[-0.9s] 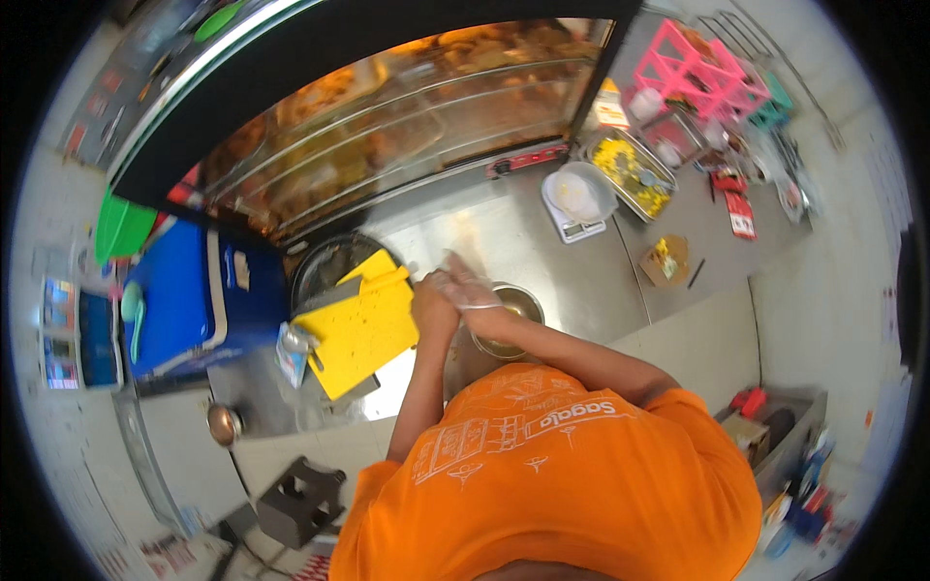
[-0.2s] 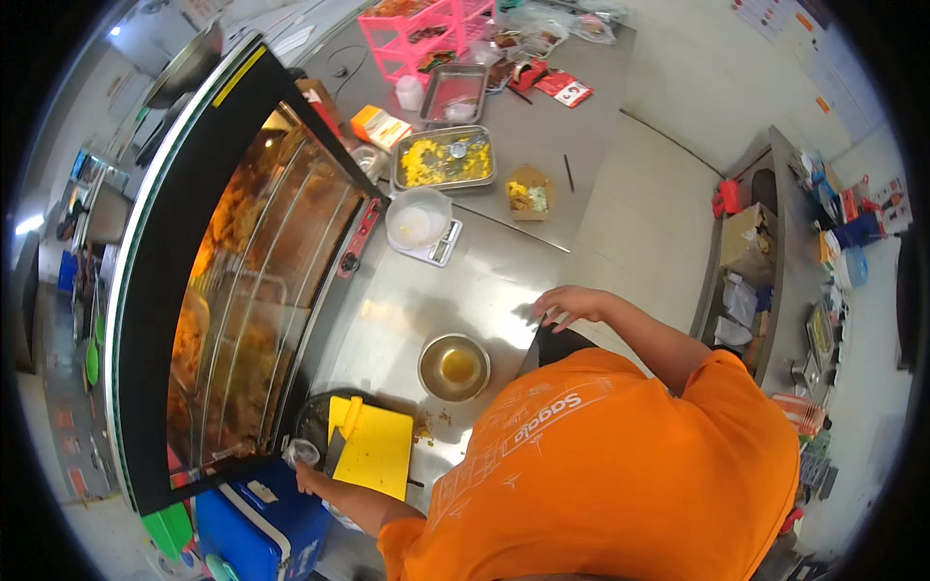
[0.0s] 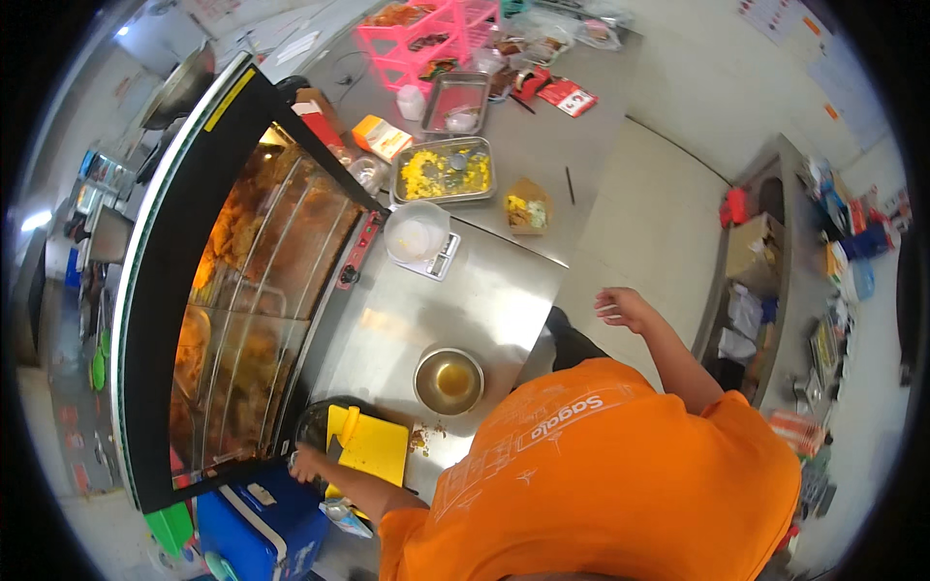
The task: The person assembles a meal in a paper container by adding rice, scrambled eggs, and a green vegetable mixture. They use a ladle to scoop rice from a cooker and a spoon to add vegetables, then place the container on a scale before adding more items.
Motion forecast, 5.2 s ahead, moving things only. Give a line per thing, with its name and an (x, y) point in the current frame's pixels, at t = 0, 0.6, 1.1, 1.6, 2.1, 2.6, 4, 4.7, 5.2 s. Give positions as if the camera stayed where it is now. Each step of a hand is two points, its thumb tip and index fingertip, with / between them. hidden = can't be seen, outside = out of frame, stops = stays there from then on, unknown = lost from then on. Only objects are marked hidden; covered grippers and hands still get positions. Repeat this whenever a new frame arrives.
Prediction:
brown paper meal container: (526, 208) (526, 208) (526, 208) (543, 174) (566, 118) stops
black pen: (570, 186) (568, 187) (576, 177) (613, 76) (522, 32) (548, 38) (553, 35) outside outside
small clear sachet of green garnish: hidden hidden hidden (469, 110) (469, 110) (463, 117) (444, 222) (465, 201) (560, 139)
left hand: (292, 445)/(294, 474) (458, 344)/(475, 354) (551, 269)/(504, 267) (563, 197)/(521, 194) (573, 169)/(537, 157) (470, 123)/(459, 123) (451, 223)/(434, 223) (467, 191)/(464, 198) (565, 133)/(561, 133)
right hand: (603, 292)/(598, 299) (563, 188)/(564, 173) (571, 187)/(572, 192) (606, 91)/(604, 91) (518, 44)/(515, 42) (545, 48)/(541, 50) (549, 52)/(552, 52) (434, 2)/outside outside

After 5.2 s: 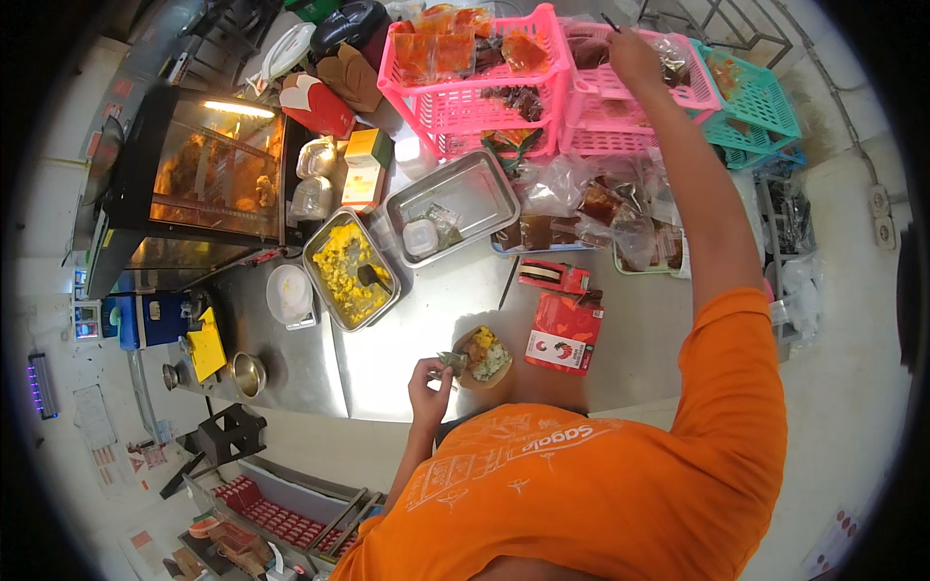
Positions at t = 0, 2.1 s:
black pen: (616, 29) (651, 351)
small clear sachet of green garnish: (453, 362) (483, 345)
left hand: (450, 371)/(442, 368) (426, 396)/(435, 402)
right hand: (603, 42)/(610, 40) (635, 352)/(646, 332)

